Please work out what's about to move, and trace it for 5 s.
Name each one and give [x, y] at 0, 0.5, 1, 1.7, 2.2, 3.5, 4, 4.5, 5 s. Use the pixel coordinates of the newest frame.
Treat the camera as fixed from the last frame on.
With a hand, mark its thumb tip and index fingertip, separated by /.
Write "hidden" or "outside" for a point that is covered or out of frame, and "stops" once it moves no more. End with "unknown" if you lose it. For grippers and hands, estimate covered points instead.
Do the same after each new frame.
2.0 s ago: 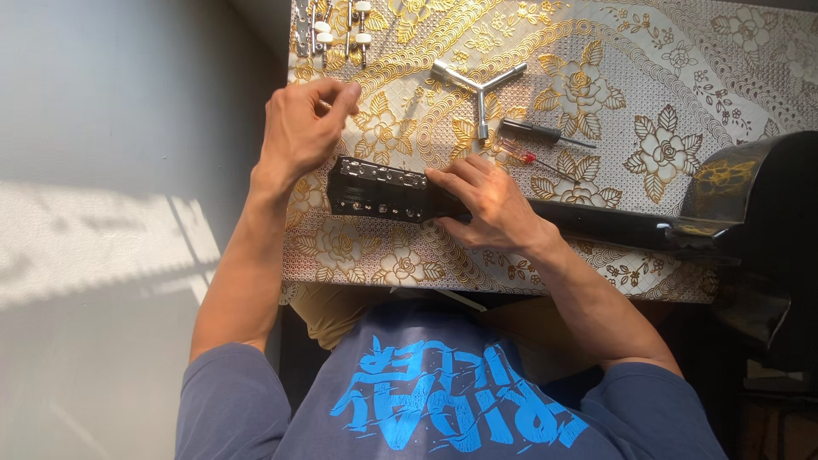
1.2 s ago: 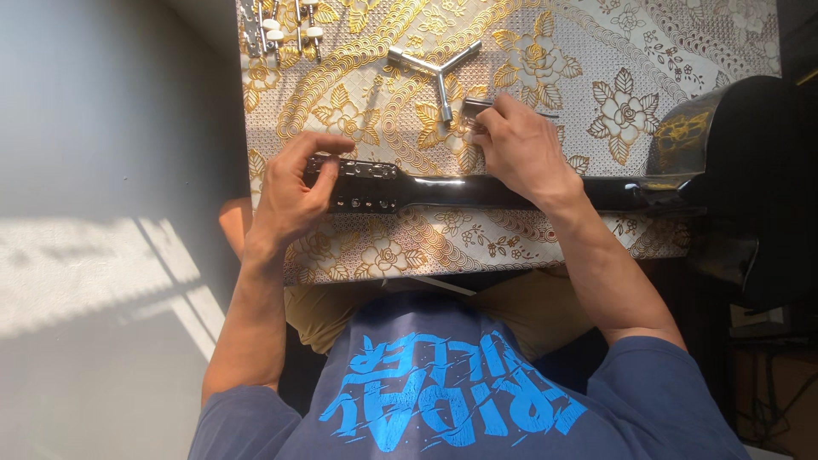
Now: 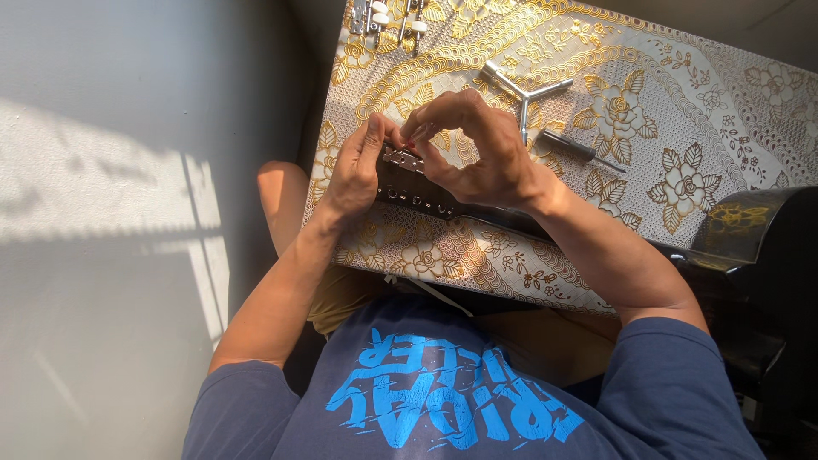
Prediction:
small screwdriver with red and clear handle: [409, 148] [407, 141] [400, 133] [401, 125] [390, 134] [417, 129] [420, 112] [442, 102] hidden
left hand: [375, 117]/[412, 147] [375, 116]/[400, 153] [369, 118]/[393, 155] [371, 113]/[388, 152] [381, 147]/[394, 139] [395, 153]/[397, 154] [405, 153]/[399, 152] stops
right hand: [408, 141]/[409, 122] [410, 149]/[419, 116] [405, 151]/[407, 139] [418, 137]/[405, 129] [398, 143]/[393, 133] [409, 150]/[410, 145] [411, 144]/[412, 135] [425, 135]/[421, 125] [423, 150]/[415, 144]

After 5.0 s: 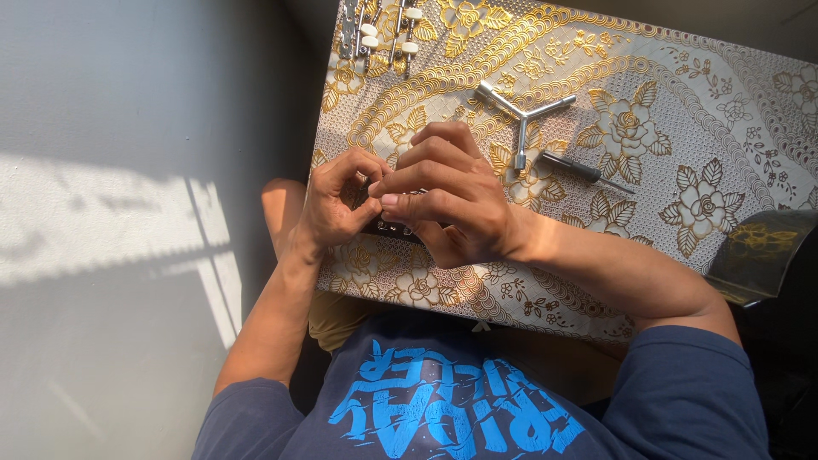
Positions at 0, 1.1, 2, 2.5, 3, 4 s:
small screwdriver with red and clear handle: hidden [384, 189] [382, 201] stops
left hand: [388, 192]/[379, 188] [366, 187]/[365, 191] [379, 193]/[370, 185] [381, 194]/[372, 186] [379, 187]/[364, 180] [381, 190]/[362, 184]
right hand: [386, 212]/[376, 207] [384, 194]/[383, 177] [393, 202]/[378, 196] [383, 214]/[374, 209] [394, 208]/[385, 206] [384, 209]/[383, 209]

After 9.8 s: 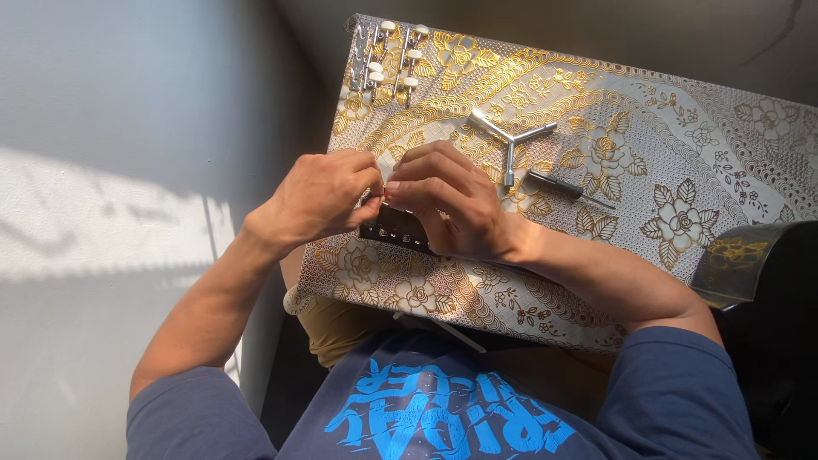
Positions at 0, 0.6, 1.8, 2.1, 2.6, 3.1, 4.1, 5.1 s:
right hand: [395, 194]/[385, 196] [393, 192]/[385, 189] [392, 193]/[391, 181] [392, 195]/[389, 183] [390, 195]/[388, 175] [398, 190]/[390, 177] [395, 193]/[392, 181] [398, 195]/[385, 185]

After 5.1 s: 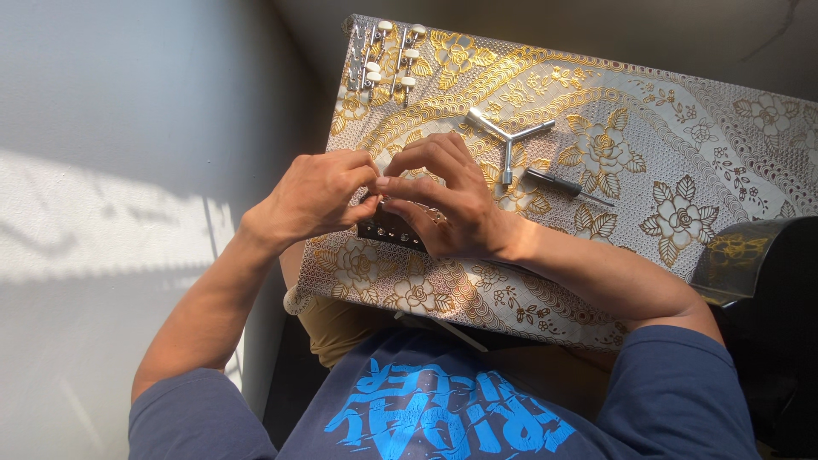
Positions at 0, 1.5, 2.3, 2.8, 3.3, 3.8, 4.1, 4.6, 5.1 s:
small screwdriver with red and clear handle: [385, 194] [491, 209] [487, 209] [461, 199] [418, 196] [396, 207] [406, 194] stops
left hand: [381, 196]/[364, 195] [397, 26]/[393, 23] [415, 113]/[412, 106] [396, 203]/[405, 194] [390, 205]/[400, 197] [395, 205]/[397, 203] stops
right hand: [394, 193]/[381, 183] [504, 189]/[504, 170] [497, 188]/[502, 164] [469, 195]/[486, 167] [424, 194]/[433, 173] [394, 220]/[391, 207] [405, 199]/[404, 185] [414, 194]/[401, 193] [401, 200]/[400, 191]

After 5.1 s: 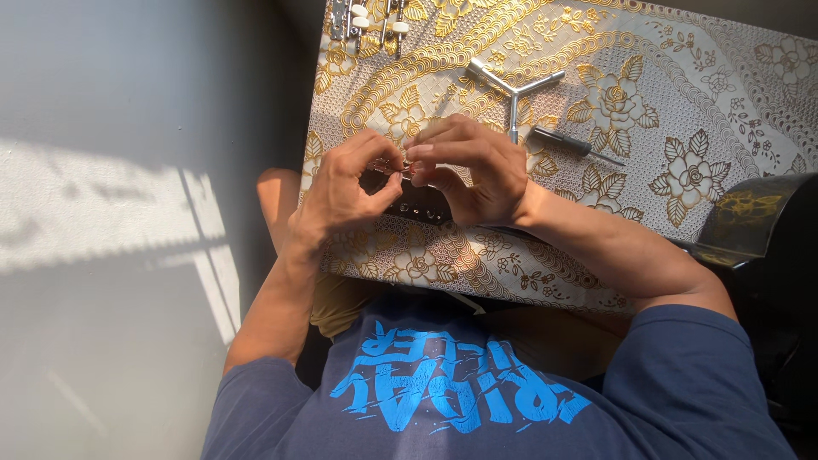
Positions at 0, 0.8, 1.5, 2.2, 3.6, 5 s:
right hand: [408, 171]/[406, 161] [420, 169]/[414, 151] [412, 167]/[418, 145] [423, 158]/[417, 142] [420, 161]/[413, 148] [412, 169]/[413, 156]

